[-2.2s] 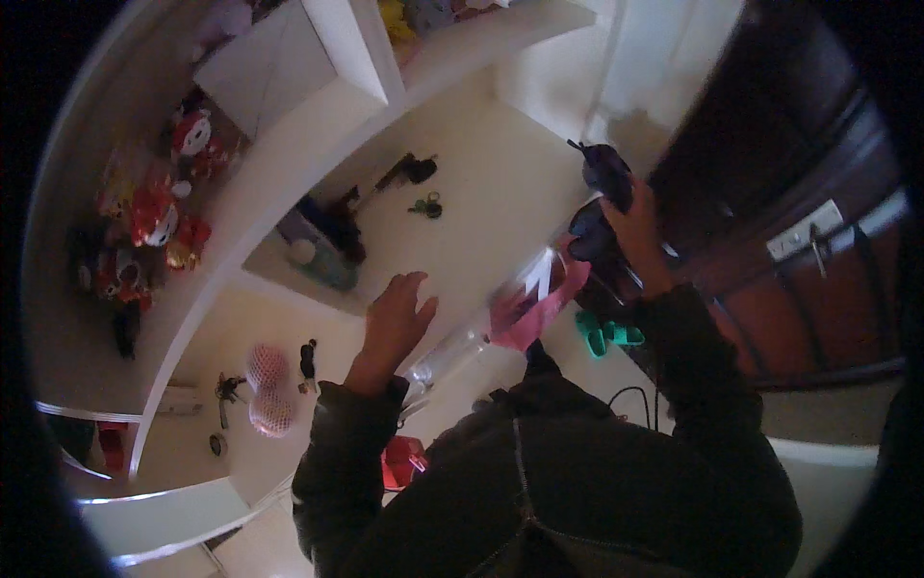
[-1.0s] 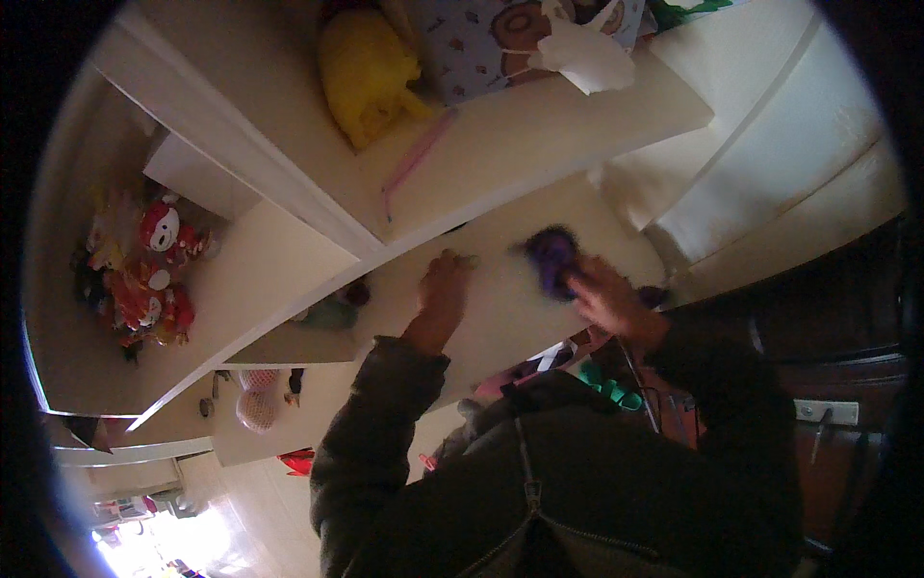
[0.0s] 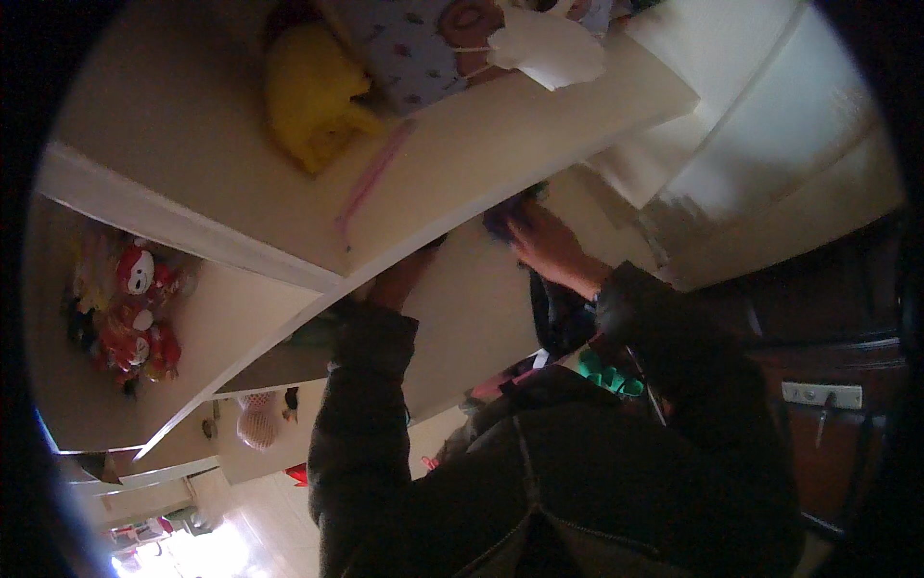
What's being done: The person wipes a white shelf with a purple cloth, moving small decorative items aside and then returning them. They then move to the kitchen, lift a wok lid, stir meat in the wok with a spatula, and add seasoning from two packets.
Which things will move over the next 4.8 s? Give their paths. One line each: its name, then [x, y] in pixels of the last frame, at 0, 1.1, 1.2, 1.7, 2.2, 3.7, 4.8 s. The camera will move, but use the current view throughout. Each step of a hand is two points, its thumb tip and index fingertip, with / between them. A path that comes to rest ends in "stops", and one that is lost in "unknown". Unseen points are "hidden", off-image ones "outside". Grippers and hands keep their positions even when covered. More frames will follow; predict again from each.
purple cloth: [523, 238] [431, 293] [463, 281] [430, 285] [613, 262] [499, 261] [430, 276]
long thin brush: hidden [397, 348] [396, 354] [393, 349] [426, 264] hidden hidden
black oval case: hidden [471, 357] [471, 365] [471, 358] [470, 262] hidden [455, 198]
left hand: [443, 237]/[429, 218] [466, 354]/[466, 349] [466, 364]/[466, 357] [462, 357]/[462, 353] [450, 255]/[455, 248] [451, 309]/[450, 280] [376, 469]/[360, 457]
right hand: [515, 246]/[510, 221] [463, 294]/[436, 286] [499, 279]/[472, 270] [462, 315]/[441, 295] [608, 301]/[617, 268] [513, 301]/[498, 276] [453, 308]/[437, 288]

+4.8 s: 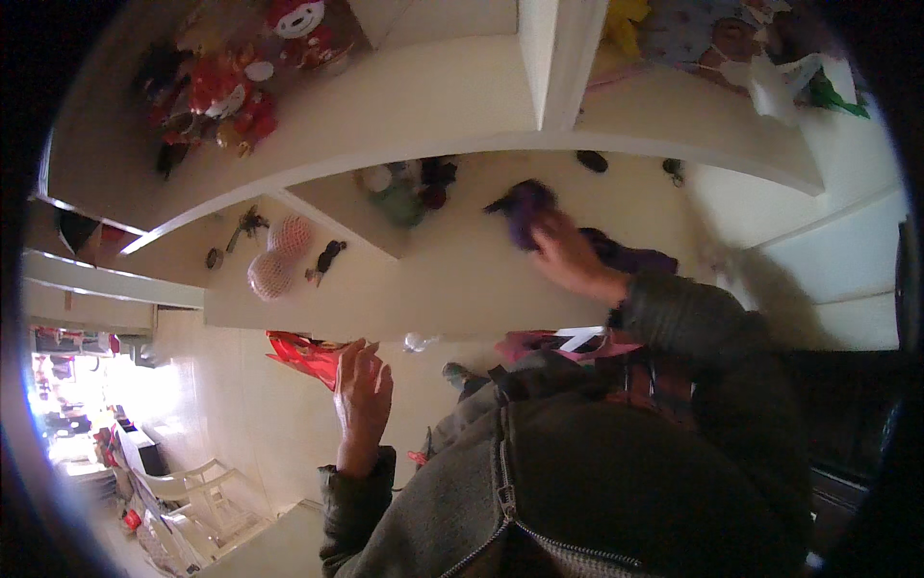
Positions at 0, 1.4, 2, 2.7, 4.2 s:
purple cloth: [530, 212] [308, 323] [513, 387] [505, 378] [497, 396]
left hand: [382, 370]/[375, 349] [295, 434]/[281, 414] [374, 376]/[374, 353] [400, 363]/[392, 338] [419, 372]/[428, 342]
right hand: [535, 253]/[531, 227] [326, 340]/[314, 327] [511, 384]/[516, 359] [500, 373]/[501, 337] [465, 372]/[454, 335]

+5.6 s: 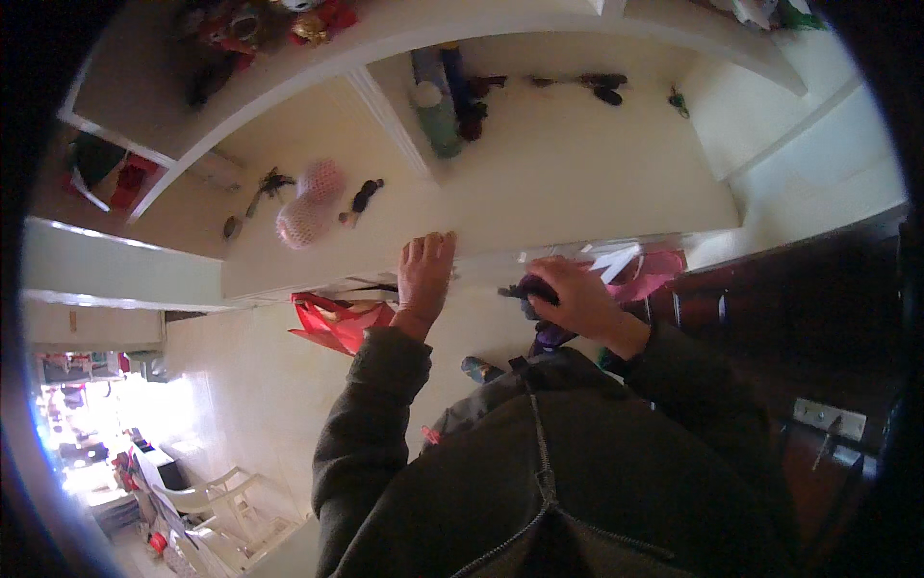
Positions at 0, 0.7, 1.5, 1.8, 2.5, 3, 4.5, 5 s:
purple cloth: [537, 299] [440, 229] [403, 211] [400, 221] [437, 199] [424, 220] [434, 241] [434, 241]
apple in pink foam net: [321, 182] [321, 182] [288, 158] [250, 213] [229, 268] [236, 275] [394, 141] [391, 137]
left hand: [445, 262]/[451, 235] [337, 207]/[313, 166] [306, 174]/[291, 133] [277, 227]/[244, 189] [216, 275]/[235, 254] [224, 282]/[236, 260] [400, 157]/[403, 116] [310, 244]/[316, 190]
right hand: [534, 300]/[532, 266] [436, 251]/[435, 210] [415, 227]/[391, 194] [398, 205]/[373, 179] [412, 147]/[399, 115] [422, 202]/[404, 166] [453, 273]/[420, 251] [452, 271]/[418, 251]

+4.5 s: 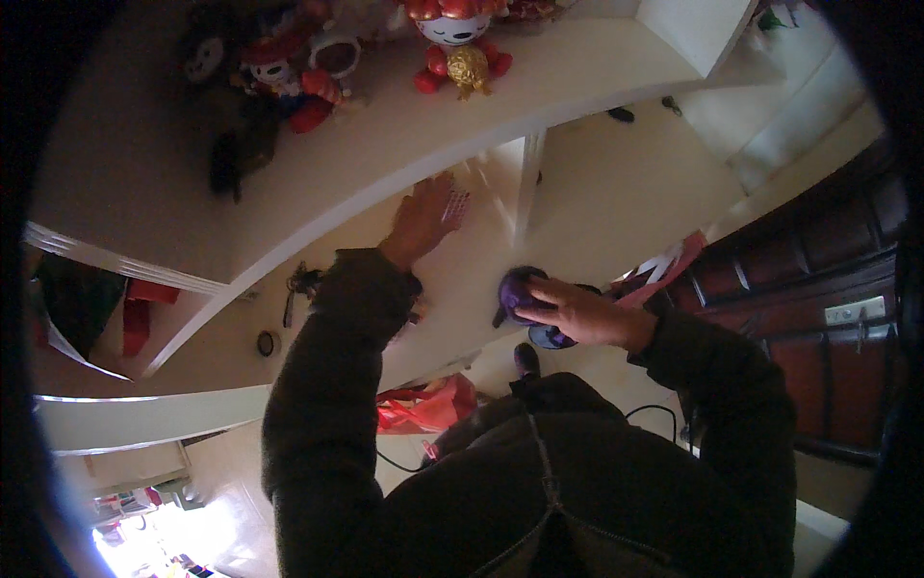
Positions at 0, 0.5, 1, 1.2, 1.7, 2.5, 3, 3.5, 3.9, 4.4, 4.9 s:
purple cloth: [524, 296] [526, 297] [522, 295] [521, 295] [499, 290] [447, 299] [392, 293] [342, 334] [481, 282] [415, 334] [409, 350]
apple in pink foam net: [416, 308] [386, 312] [392, 225] [392, 222] [390, 215] [387, 202] stops
black key fob with tag: [419, 278] [419, 278] [419, 278] [419, 278] [412, 273] [307, 289] [294, 399] [278, 440] [290, 365] [309, 258] hidden
bunch of metal keys: [303, 283] [303, 283] [303, 283] [303, 283] [303, 283] [319, 274] [290, 398] [272, 437] [282, 368] [301, 270] [333, 242]
left hand: [458, 220]/[448, 176] [391, 340]/[374, 279] [401, 233]/[378, 211] [397, 223]/[373, 201] [424, 302]/[406, 276] [314, 302]/[300, 289] [316, 398]/[305, 389] [303, 434]/[296, 426] [314, 356]/[305, 348] [324, 255]/[316, 257] [350, 231]/[337, 224]
right hand: [551, 321]/[516, 311] [550, 320]/[516, 311] [546, 322]/[513, 312] [550, 323]/[516, 312] [523, 319]/[488, 301] [411, 281]/[387, 253] [322, 265]/[306, 241] [361, 340]/[330, 343] [484, 274]/[460, 249] [436, 345]/[405, 332] [430, 359]/[402, 353]

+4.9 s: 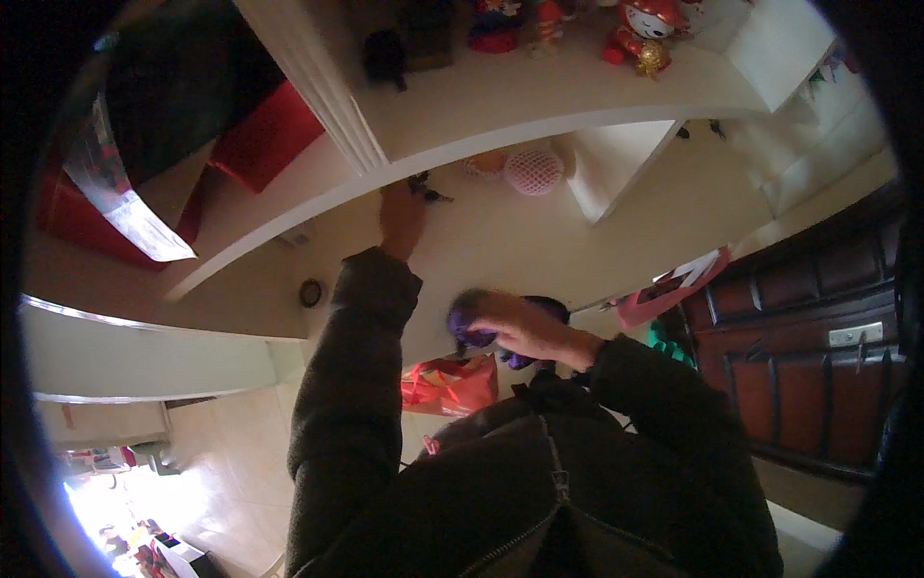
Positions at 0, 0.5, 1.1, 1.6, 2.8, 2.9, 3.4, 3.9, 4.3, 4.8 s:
purple cloth: [476, 318] [471, 295] [403, 279] [389, 317] [429, 331] [447, 327] [728, 321] [749, 192] [718, 173] [743, 135]
bunch of metal keys: [423, 188] [303, 125] stops
small round metal cap: [310, 293] [310, 293] [329, 371] [299, 431] [325, 417] [324, 415] [301, 389] [267, 299] stops
left hand: [419, 189]/[404, 181] [364, 261]/[351, 242] [353, 378]/[337, 359] [326, 435]/[300, 415] [339, 422]/[311, 395] [342, 418]/[315, 389] [323, 381]/[291, 336] [284, 358]/[226, 303] [292, 376]/[233, 322] [340, 424]/[251, 375]
right hand: [496, 330]/[470, 320] [486, 326]/[461, 297] [347, 223]/[333, 199] [333, 283]/[313, 264] [456, 358]/[413, 334] [482, 354]/[440, 328] [747, 299]/[763, 245] [770, 146]/[774, 126] [721, 182]/[730, 141] [749, 96]/[745, 69]

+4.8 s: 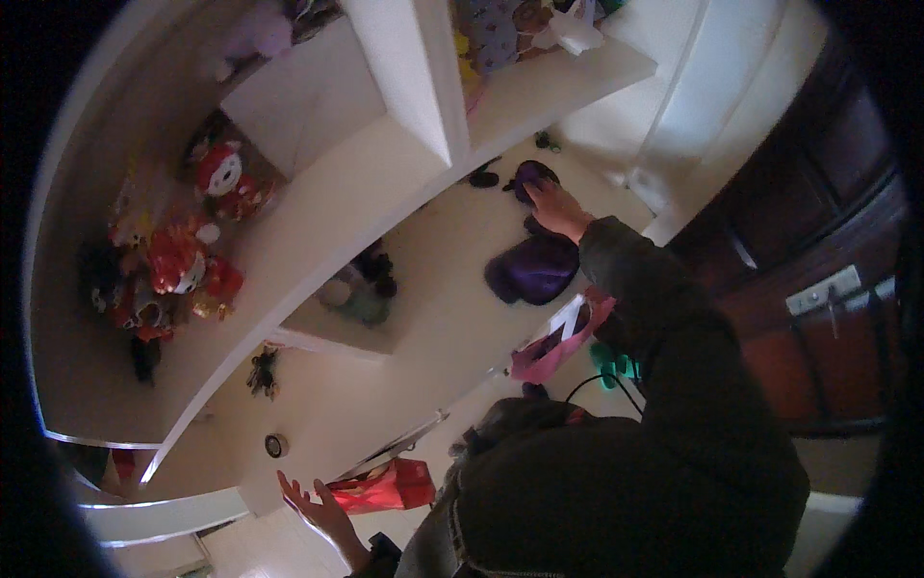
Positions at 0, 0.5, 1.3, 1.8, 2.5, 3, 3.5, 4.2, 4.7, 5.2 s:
purple cloth: [534, 246] [528, 242] [653, 89] [547, 119] [636, 105] [525, 157] [444, 147] [427, 230] [399, 253] [414, 270]
left hand: [313, 485]/[278, 471] [345, 483]/[307, 471] [361, 432]/[322, 410] [365, 447]/[324, 428] [383, 427]/[345, 402] [373, 441]/[335, 418] [326, 469]/[289, 449] [295, 463]/[265, 440] [282, 287]/[243, 266] [289, 258]/[243, 243]
right hand: [532, 209]/[524, 185] [525, 200]/[513, 185] [653, 105]/[649, 73] [556, 147]/[541, 115] [631, 114]/[633, 77] [517, 207]/[530, 150] [456, 202]/[441, 140] [412, 219]/[392, 191] [404, 227]/[379, 198] [395, 235]/[363, 210]

